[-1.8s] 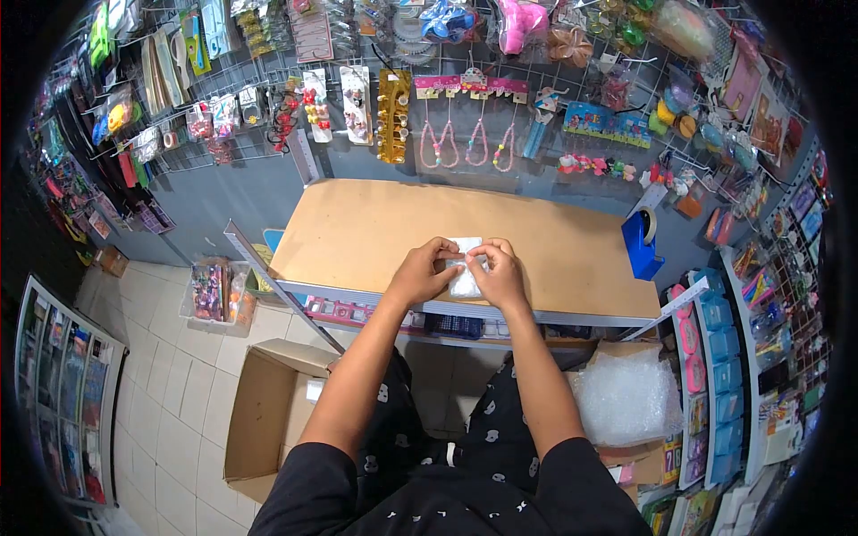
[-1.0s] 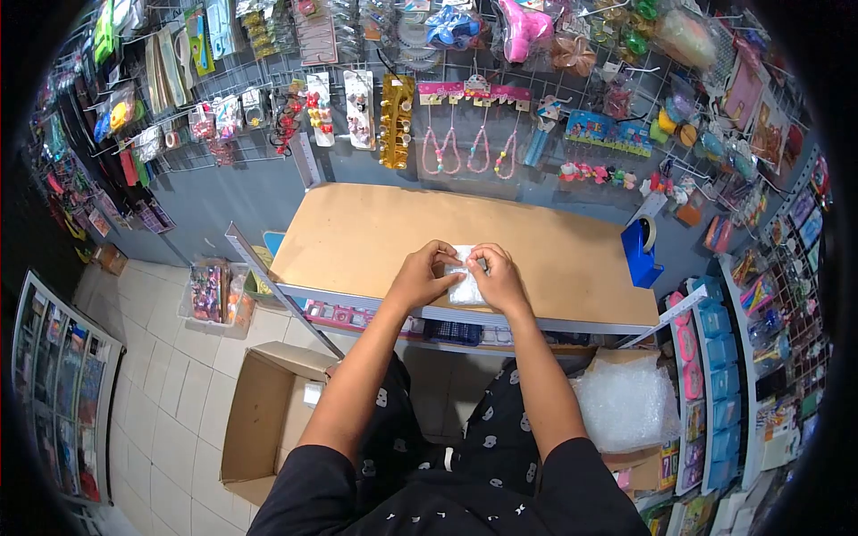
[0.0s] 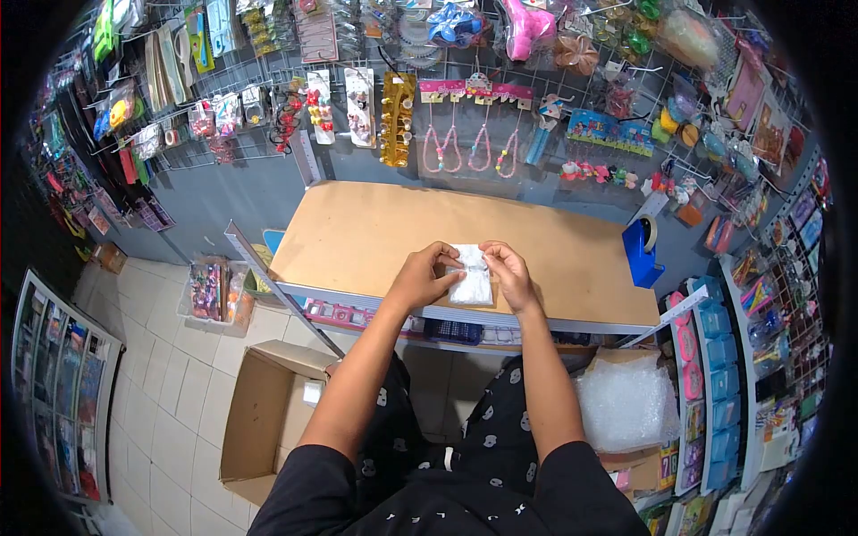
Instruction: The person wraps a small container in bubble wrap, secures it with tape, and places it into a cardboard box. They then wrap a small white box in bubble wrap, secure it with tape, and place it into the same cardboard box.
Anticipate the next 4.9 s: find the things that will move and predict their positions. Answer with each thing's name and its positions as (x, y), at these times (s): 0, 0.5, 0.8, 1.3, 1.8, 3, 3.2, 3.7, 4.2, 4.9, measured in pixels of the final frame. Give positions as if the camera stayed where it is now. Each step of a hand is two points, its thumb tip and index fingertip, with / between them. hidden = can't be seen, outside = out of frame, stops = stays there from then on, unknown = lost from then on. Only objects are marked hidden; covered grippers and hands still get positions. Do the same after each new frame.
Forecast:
small bubble-wrapped container: (471, 275) (468, 274) (468, 275) (469, 277) (468, 278) (466, 276) (467, 276) (466, 277) (474, 282) (382, 348)
left hand: (460, 276)/(454, 258) (459, 283)/(455, 252) (456, 279)/(452, 249) (455, 279)/(453, 254) (453, 278)/(453, 254) (455, 278)/(452, 255) (455, 278)/(452, 254) (450, 278)/(456, 254) (464, 322)/(474, 268) (359, 343)/(377, 332)
right hand: (482, 260)/(481, 257) (469, 275)/(481, 251) (469, 275)/(480, 251) (467, 266)/(470, 260) (462, 269)/(466, 261) (463, 272)/(464, 266) (463, 272)/(463, 266) (483, 282)/(471, 268) (504, 255)/(500, 248) (505, 256)/(504, 250)

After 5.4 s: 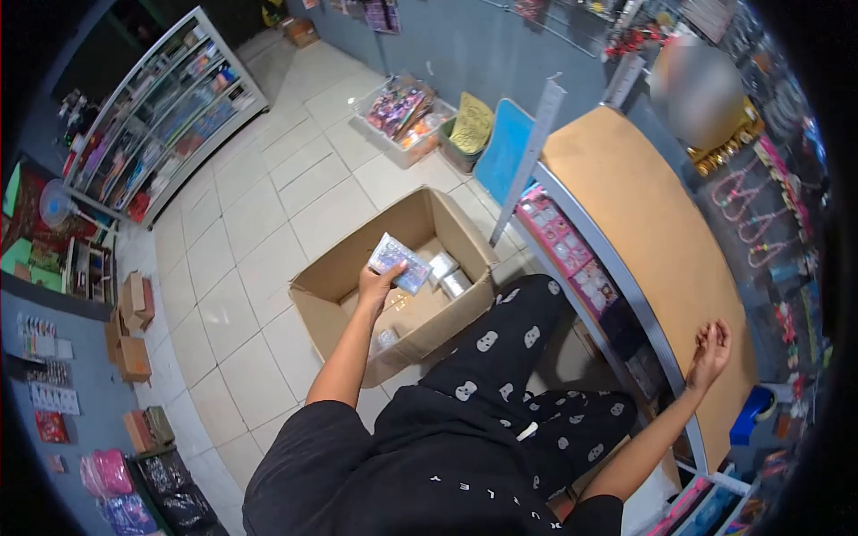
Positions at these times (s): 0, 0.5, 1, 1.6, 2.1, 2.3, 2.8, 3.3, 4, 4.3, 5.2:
small bubble-wrapped container: (399, 263) (375, 319) (383, 338) (384, 338) (390, 341) hidden hidden hidden hidden hidden hidden
left hand: (405, 264)/(397, 258) (382, 319)/(371, 311) (381, 348)/(379, 338) (371, 350)/(378, 338) (409, 316)/(405, 299) (443, 279)/(438, 258) (648, 293)/(662, 270) (684, 297)/(685, 280) (680, 293)/(684, 272) (680, 293)/(684, 272) unknown
right hand: (713, 327)/(718, 318) (716, 327)/(721, 319) (717, 329)/(722, 323) (715, 329)/(720, 322) (704, 327)/(711, 322) (701, 325)/(708, 320) (696, 322)/(701, 318) (702, 323)/(705, 319) (696, 341)/(706, 334) (700, 343)/(704, 339) (624, 476)/(638, 486)

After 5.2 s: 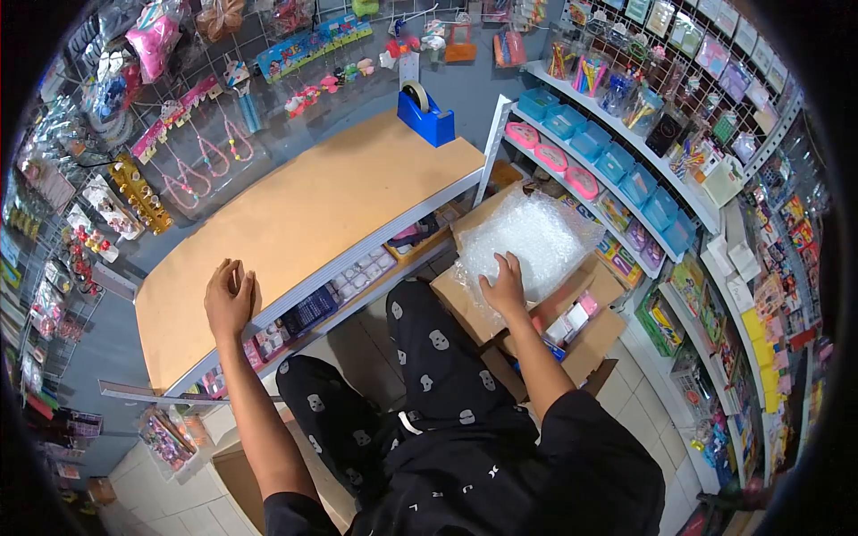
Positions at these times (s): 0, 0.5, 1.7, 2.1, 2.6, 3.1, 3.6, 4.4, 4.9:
bubble wrap sheet: (528, 247) (528, 245) (567, 251) (591, 238) (618, 225) (450, 295) (376, 366) (289, 261) (264, 250)
right hand: (481, 277)/(496, 253) (481, 271)/(487, 256) (612, 236)/(604, 232) (637, 217)/(624, 208) (650, 220)/(640, 214) (463, 289)/(452, 259) (397, 326)/(386, 296) (310, 222)/(312, 197) (301, 237)/(301, 224)

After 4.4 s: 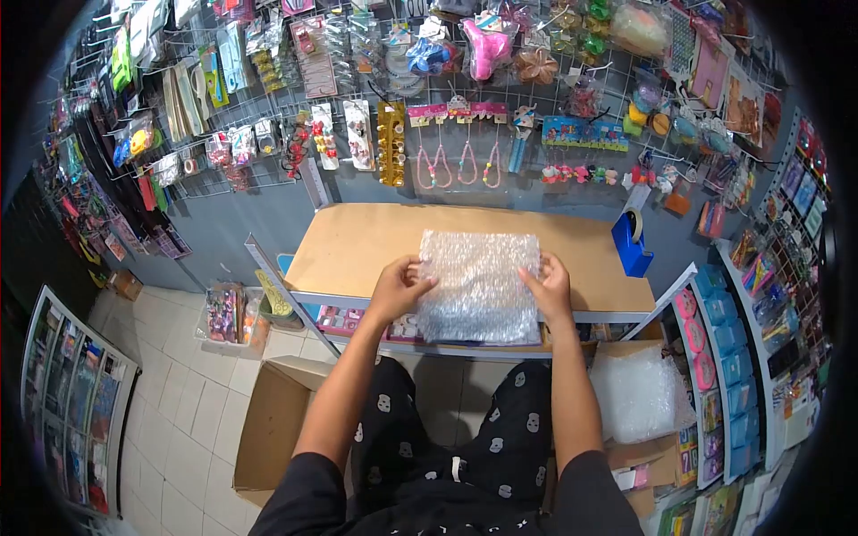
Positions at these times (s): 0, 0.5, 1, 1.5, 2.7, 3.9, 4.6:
bubble wrap sheet: (479, 285) (462, 262) (473, 264) stops
left hand: (434, 280)/(428, 265) (431, 255)/(419, 236) (441, 276)/(436, 260) (440, 275)/(439, 260) (438, 272)/(434, 257) stops
right hand: (519, 271)/(530, 254) (502, 275)/(508, 266) (514, 269)/(515, 263) (508, 274)/(509, 268) (524, 400)/(527, 397) (609, 455)/(609, 450) (604, 463)/(610, 454)

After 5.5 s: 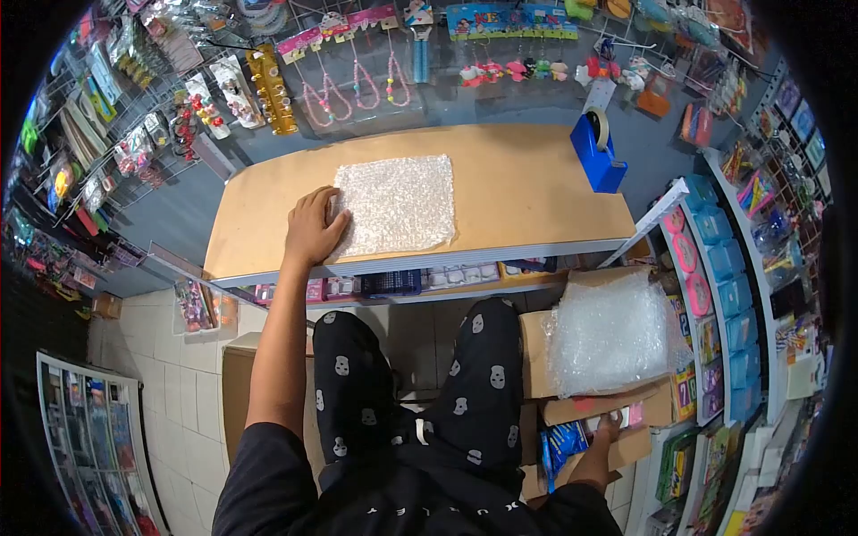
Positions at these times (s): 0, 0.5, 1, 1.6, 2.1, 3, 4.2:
small white box: hidden hidden (647, 425) (495, 227) (387, 194) (380, 201) (376, 204)
left hand: (346, 214)/(334, 192) (346, 215)/(335, 193) (346, 215)/(334, 194) (344, 217)/(333, 195) (345, 218)/(334, 195) (344, 216)/(329, 190) (374, 220)/(379, 212)
right hand: (607, 407)/(617, 409) (609, 405)/(617, 405) (637, 419)/(643, 417) (484, 273)/(477, 268) (404, 217)/(403, 204) (397, 220)/(400, 189) (409, 264)/(407, 247)

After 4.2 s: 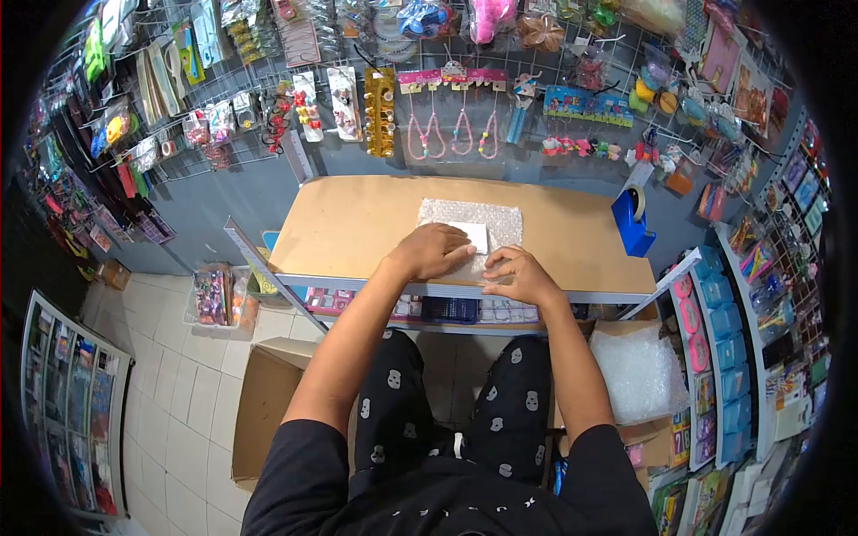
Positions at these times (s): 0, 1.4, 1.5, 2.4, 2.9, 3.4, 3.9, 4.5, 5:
bubble wrap sheet: (469, 241) (472, 241) (472, 241) (463, 251) stops
left hand: (470, 250)/(466, 245) (458, 247)/(455, 237) (457, 247)/(454, 237) (460, 257)/(442, 257) (464, 254)/(454, 251) (460, 261)/(460, 252) (453, 260)/(460, 247) (433, 238)/(423, 241) (435, 251)/(419, 256)
right hand: (486, 293)/(486, 278) (485, 246)/(490, 243) (486, 247)/(491, 243) (482, 261)/(486, 252) (482, 256)/(485, 247) (480, 257)/(482, 243) (475, 268)/(479, 243) stops

